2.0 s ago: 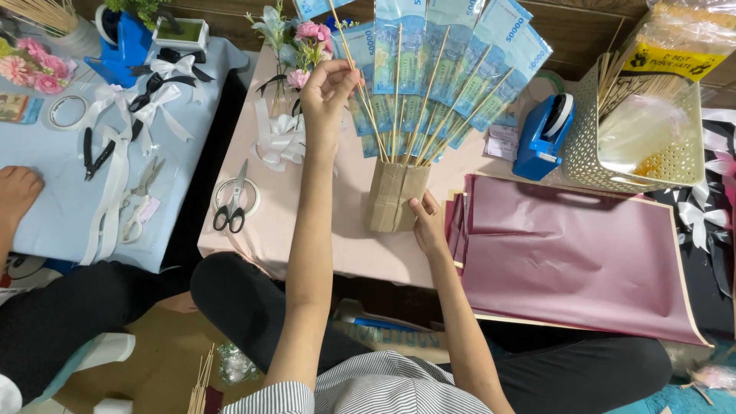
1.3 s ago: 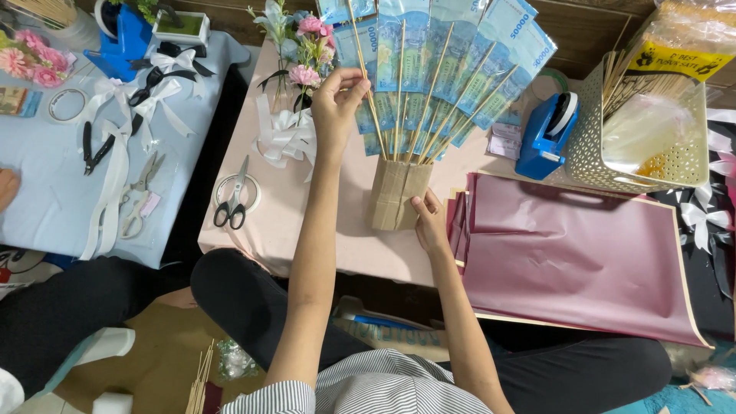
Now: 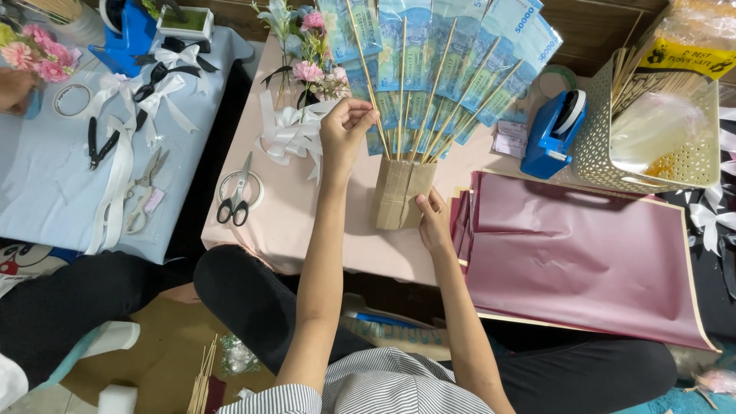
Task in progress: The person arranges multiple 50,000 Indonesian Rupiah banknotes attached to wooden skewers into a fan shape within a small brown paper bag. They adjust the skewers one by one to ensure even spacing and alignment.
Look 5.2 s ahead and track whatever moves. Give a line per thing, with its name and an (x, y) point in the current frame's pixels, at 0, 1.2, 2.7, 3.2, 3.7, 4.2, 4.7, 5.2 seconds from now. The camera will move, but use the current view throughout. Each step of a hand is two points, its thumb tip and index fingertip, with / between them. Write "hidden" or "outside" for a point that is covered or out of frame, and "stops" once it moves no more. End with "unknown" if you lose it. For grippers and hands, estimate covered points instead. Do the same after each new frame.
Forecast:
blue banknote on a wooden skewer: (351, 16) (352, 36) (376, 34) (370, 35) (367, 36) (369, 34) (365, 35) (356, 42)
left hand: (378, 110)/(372, 107) (380, 136)/(376, 136) (388, 138)/(379, 133) (383, 111)/(374, 109) (381, 108)/(376, 107) (381, 108)/(375, 105) (382, 114)/(370, 104) (376, 121)/(366, 107)

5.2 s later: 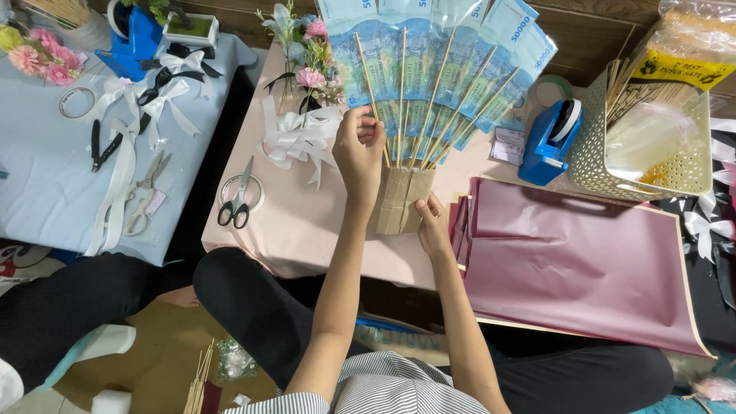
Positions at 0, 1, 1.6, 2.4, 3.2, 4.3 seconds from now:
blue banknote on a wooden skewer: (360, 49) (372, 51) (357, 37) (335, 13) (329, 14) (334, 25)
left hand: (378, 126)/(369, 112) (385, 143)/(379, 130) (383, 132)/(379, 127) (363, 77)/(358, 74) (358, 78)/(352, 74) (365, 108)/(357, 105)

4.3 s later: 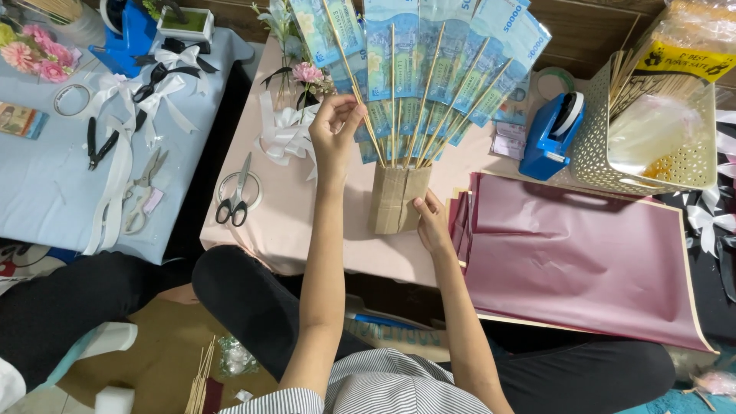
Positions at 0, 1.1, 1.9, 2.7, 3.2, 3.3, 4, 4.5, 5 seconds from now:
blue banknote on a wooden skewer: (329, 17) (344, 23) (357, 44) (360, 46) (376, 40) (376, 41) (374, 40) (367, 39) (377, 31)
blue banknote on a wooden skewer: (486, 46) (496, 48) (498, 48) (497, 47) (507, 48) (507, 48) (504, 48) stops
left hand: (362, 102)/(354, 100) (375, 115)/(367, 113) (381, 138)/(376, 137) (381, 144)/(373, 139) (383, 142)/(371, 134) (378, 137)/(364, 128) (385, 133)/(366, 124) (384, 131)/(371, 123) (401, 169)/(385, 149)

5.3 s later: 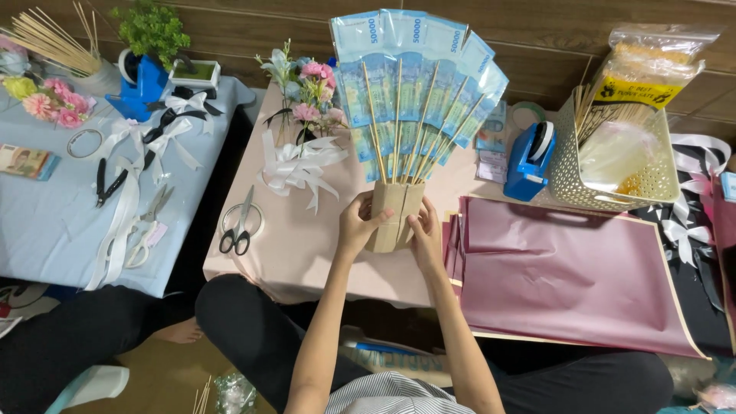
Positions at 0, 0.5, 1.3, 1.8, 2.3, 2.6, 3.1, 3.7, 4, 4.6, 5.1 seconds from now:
brown paper bag base holding a banknote fan: (394, 216) (408, 207) (408, 220) stops
blue banknote on a wooden skewer: (363, 69) (519, 29) (517, 79) stops
blue banknote on a wooden skewer: (465, 83) (397, 34) (394, 49) stops
left hand: (395, 211)/(378, 191) (394, 213)/(400, 197) (404, 227)/(387, 198) (402, 227)/(390, 199) stops
right hand: (406, 215)/(419, 195) (409, 218)/(413, 197) (420, 227)/(425, 201) stops

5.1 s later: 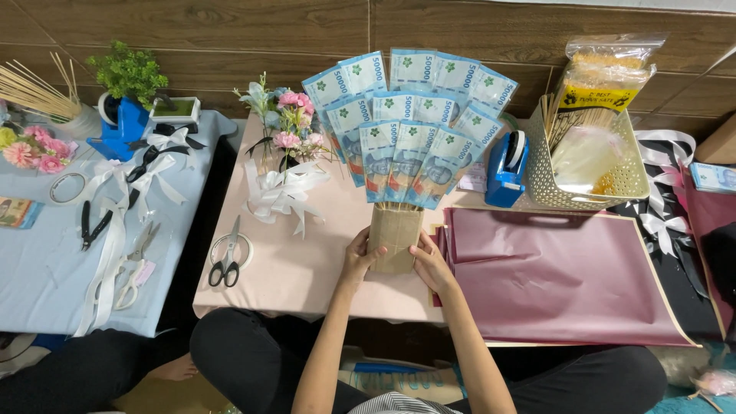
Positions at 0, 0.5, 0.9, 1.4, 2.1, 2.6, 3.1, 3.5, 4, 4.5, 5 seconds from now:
blue banknote on a wooden skewer: (488, 94) (485, 94) (525, 101) (303, 107) (330, 108) (329, 110) (329, 114) stops
blue banknote on a wooden skewer: (365, 77) (363, 78) (395, 55) (417, 81) (444, 103) (440, 103) (446, 96) (460, 78) (463, 74) (484, 76) (458, 70)
right hand: (406, 246)/(409, 217) (409, 246)/(409, 219) (406, 245)/(421, 214) (390, 253)/(390, 232) (412, 205)/(417, 204) (402, 198)/(407, 204) (408, 195)/(410, 200) (417, 179)/(420, 184) (422, 167)/(424, 174) (434, 153)/(436, 161) (420, 153)/(426, 161)

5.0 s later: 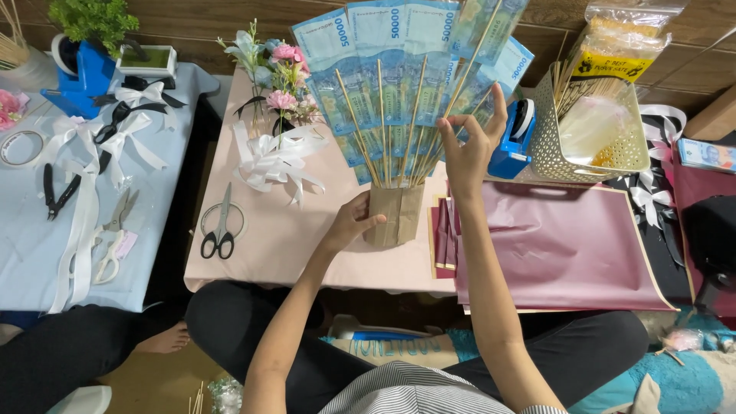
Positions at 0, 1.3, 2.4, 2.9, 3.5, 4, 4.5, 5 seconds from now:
blue banknote on a wooden skewer: (491, 23) (481, 30) (475, 32) (476, 37) (477, 41) (456, 53) (451, 60) (445, 69)
right hand: (440, 116)/(447, 125) (443, 109)/(442, 124) (439, 113)/(440, 126) (432, 119)/(439, 128) (429, 133)/(434, 143) (420, 150)/(426, 160) (415, 160)/(423, 170) (411, 167)/(418, 179)

